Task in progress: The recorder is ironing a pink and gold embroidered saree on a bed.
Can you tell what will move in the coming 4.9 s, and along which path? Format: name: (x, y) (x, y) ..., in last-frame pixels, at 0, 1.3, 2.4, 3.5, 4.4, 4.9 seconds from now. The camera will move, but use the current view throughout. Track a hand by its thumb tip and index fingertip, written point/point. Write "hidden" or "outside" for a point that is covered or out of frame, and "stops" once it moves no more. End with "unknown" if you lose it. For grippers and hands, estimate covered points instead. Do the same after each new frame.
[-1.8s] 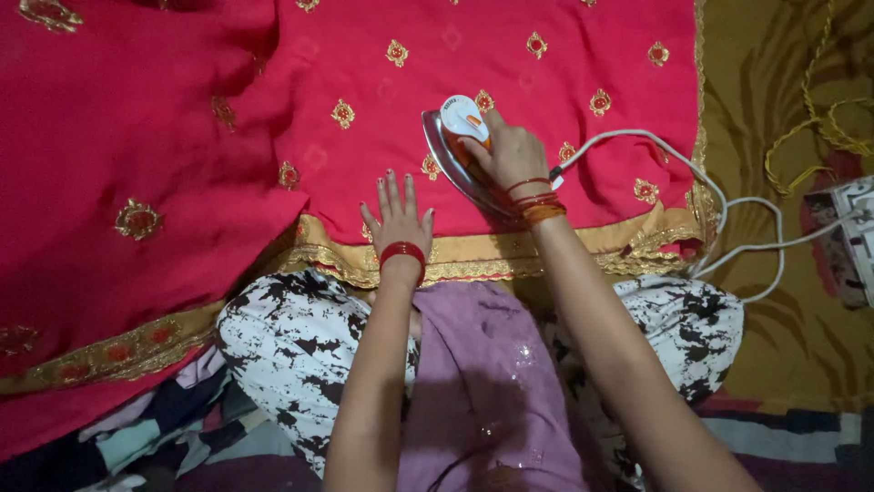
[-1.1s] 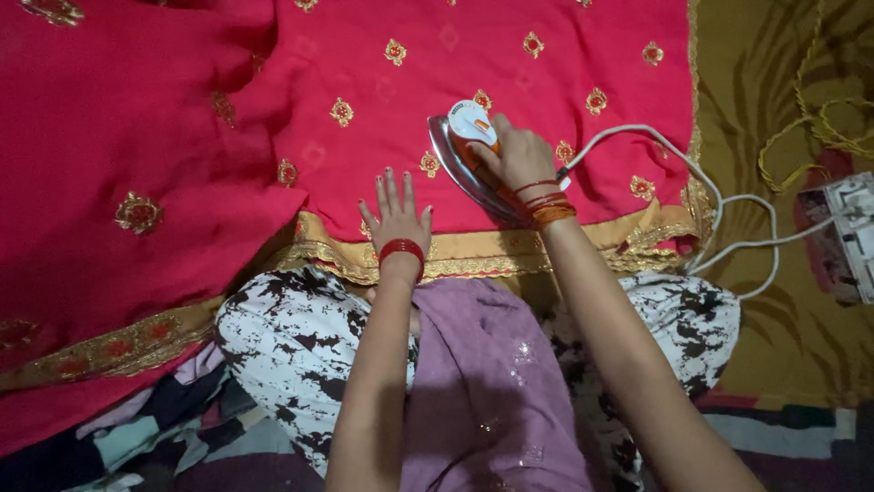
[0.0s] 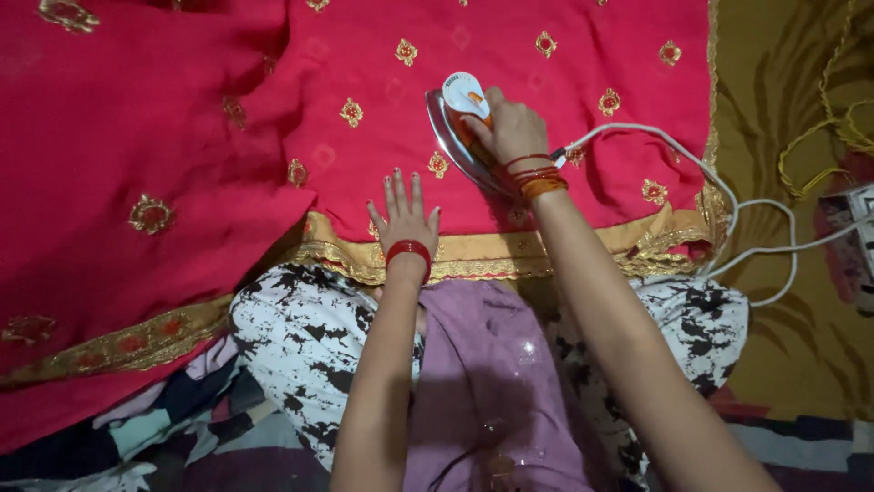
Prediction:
white and orange electric iron: (478, 137) (523, 173) (490, 160) (476, 151) (473, 141) (479, 159)
left hand: (437, 208)/(413, 172) (438, 211)/(414, 174) (433, 215)/(414, 171) (412, 224)/(381, 170) stops
right hand: (466, 120)/(492, 106) (514, 152)/(546, 148) (478, 145)/(497, 122) (465, 133)/(490, 114) (459, 123)/(489, 113) (468, 142)/(494, 126)

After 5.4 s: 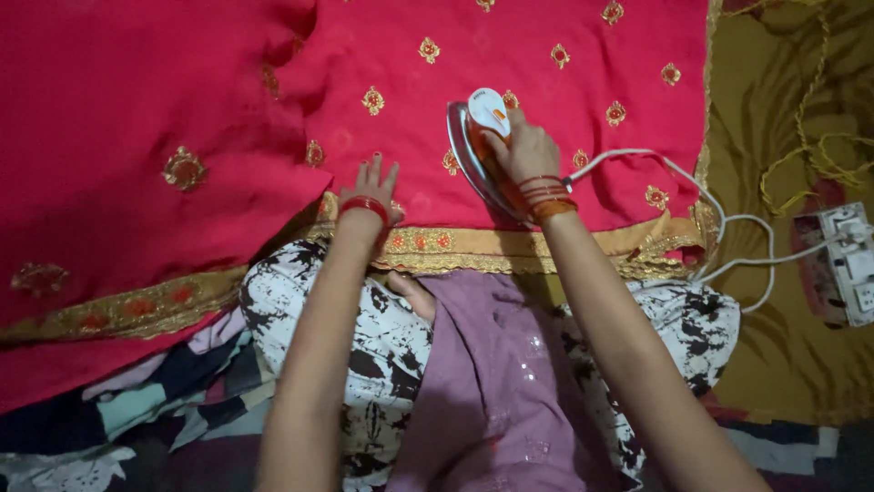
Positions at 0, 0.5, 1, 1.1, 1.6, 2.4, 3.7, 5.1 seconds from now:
white and orange electric iron: (494, 153) (482, 191) (440, 161) (441, 161) (436, 166) (437, 155) (446, 166) (486, 164)
left hand: (405, 217)/(395, 161) (382, 238)/(381, 168) (379, 222)/(377, 162) (376, 211)/(377, 162) (397, 208)/(379, 152) (402, 209)/(379, 148) (409, 207)/(383, 150) (416, 212)/(395, 151)
right hand: (485, 134)/(512, 119) (472, 176)/(496, 161) (430, 143)/(458, 135) (430, 145)/(457, 135) (425, 150)/(453, 143) (426, 138)/(454, 131) (435, 151)/(463, 142) (478, 148)/(505, 143)

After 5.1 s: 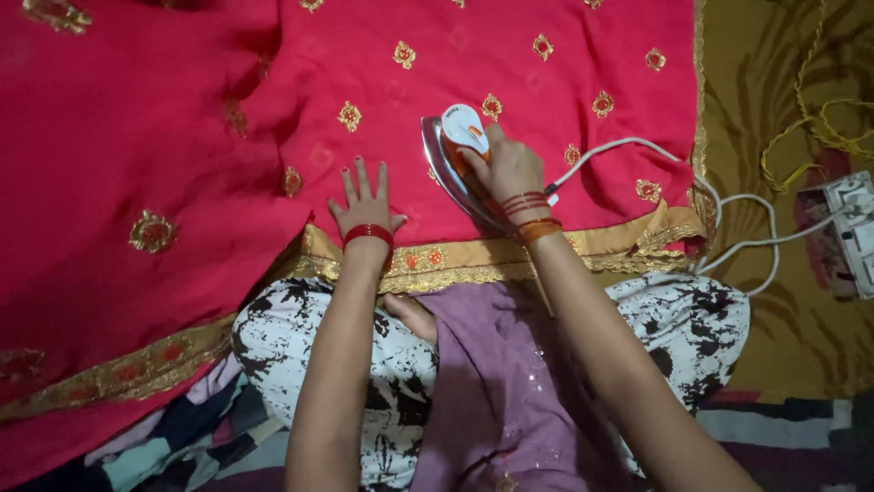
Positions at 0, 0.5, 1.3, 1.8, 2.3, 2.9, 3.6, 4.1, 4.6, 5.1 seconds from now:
white and orange electric iron: (472, 167) (476, 159) (513, 178) (531, 142) (534, 150) (531, 111) (524, 38) (520, 6) outside outside
left hand: (408, 221)/(380, 161) (429, 191)/(417, 142) (452, 186)/(428, 149) (453, 186)/(430, 150) (456, 187)/(432, 150) (456, 187)/(433, 149) (454, 184)/(432, 148) (452, 189)/(430, 155) stops
right hand: (463, 152)/(491, 143) (467, 142)/(491, 121) (504, 158)/(534, 150) (525, 118)/(555, 122) (535, 129)/(562, 128) (528, 89)/(557, 88) (520, 12)/(549, 10) outside outside outside

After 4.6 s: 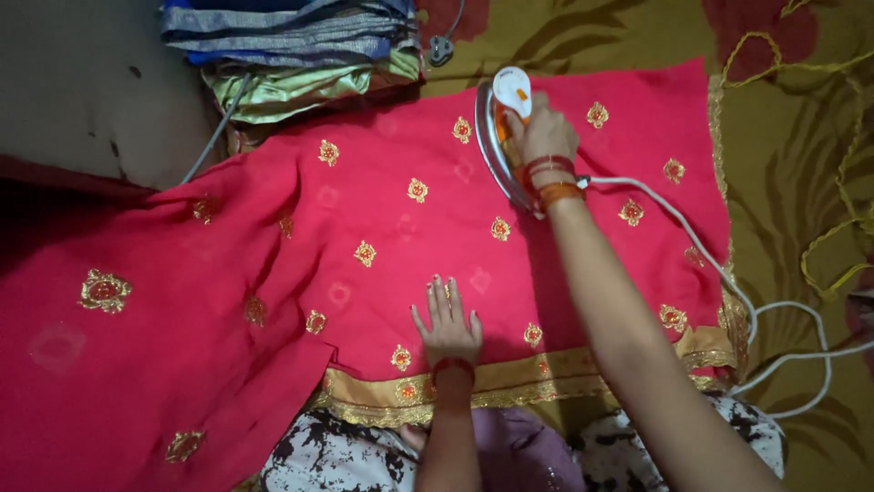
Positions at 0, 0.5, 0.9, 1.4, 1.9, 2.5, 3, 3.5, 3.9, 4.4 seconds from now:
white and orange electric iron: (515, 138) (511, 142) (509, 137) (506, 146) (513, 147) (517, 139) (521, 153) (522, 145) (522, 137) (532, 173)
right hand: (506, 114)/(535, 106) (504, 120)/(530, 111) (503, 115)/(530, 109) (498, 125)/(524, 114) (502, 124)/(531, 116) (506, 116)/(533, 107) (509, 132)/(538, 120) (510, 122)/(538, 114) (510, 114)/(540, 106) (519, 150)/(542, 138)

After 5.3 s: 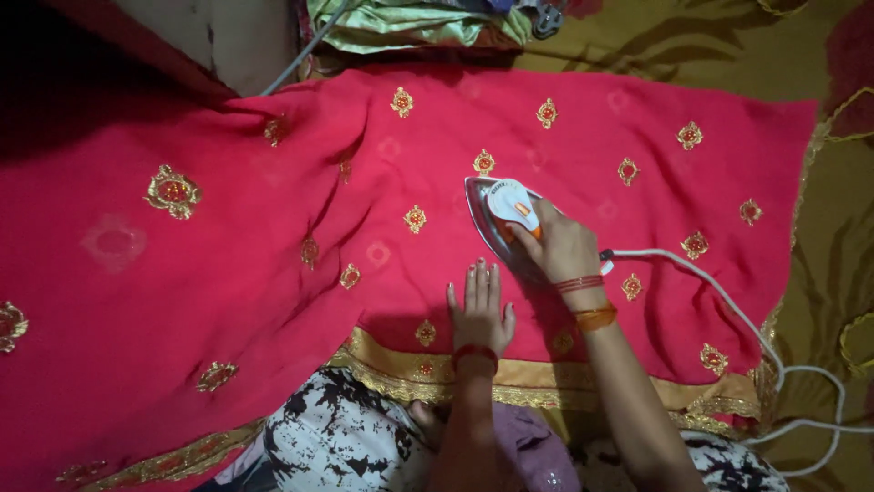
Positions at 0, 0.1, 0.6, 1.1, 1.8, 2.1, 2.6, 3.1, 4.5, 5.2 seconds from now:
white and orange electric iron: (520, 231) (519, 231) (526, 250) (514, 239) (536, 276) (553, 278) (568, 309) (521, 335) (483, 297) (523, 327)
left hand: (509, 304)/(491, 265) (508, 305)/(490, 266) (511, 303)/(491, 264) (508, 308)/(489, 268) (434, 322)/(398, 262) (431, 327)/(402, 264) (395, 317)/(398, 266) (425, 326)/(396, 269) (444, 322)/(425, 266) (441, 332)/(425, 267)
right hand: (511, 226)/(534, 202) (511, 223)/(534, 206) (516, 239)/(541, 220) (506, 223)/(534, 211) (529, 257)/(556, 248) (544, 257)/(572, 248) (561, 287)/(589, 281) (514, 323)/(543, 313) (475, 283)/(505, 275) (517, 313)/(546, 304)

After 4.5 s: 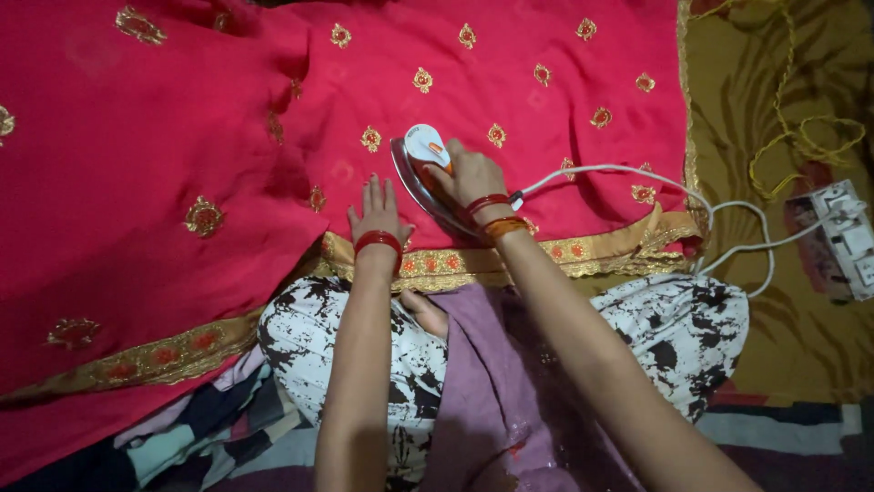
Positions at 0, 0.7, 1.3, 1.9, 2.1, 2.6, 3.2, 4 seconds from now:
white and orange electric iron: (438, 182) (480, 200) (508, 188) (513, 169) (527, 188) (542, 193) (564, 140) (557, 128)
left hand: (413, 227)/(384, 177) (412, 237)/(385, 178) (418, 226)/(404, 176) (473, 204)/(457, 169) (474, 205)/(467, 171) stops
right hand: (428, 168)/(454, 158) (470, 186)/(496, 175) (498, 177)/(520, 157) (506, 155)/(532, 148) (521, 177)/(545, 167) (536, 180)/(560, 171) (559, 117)/(586, 119) (552, 105)/(578, 102)

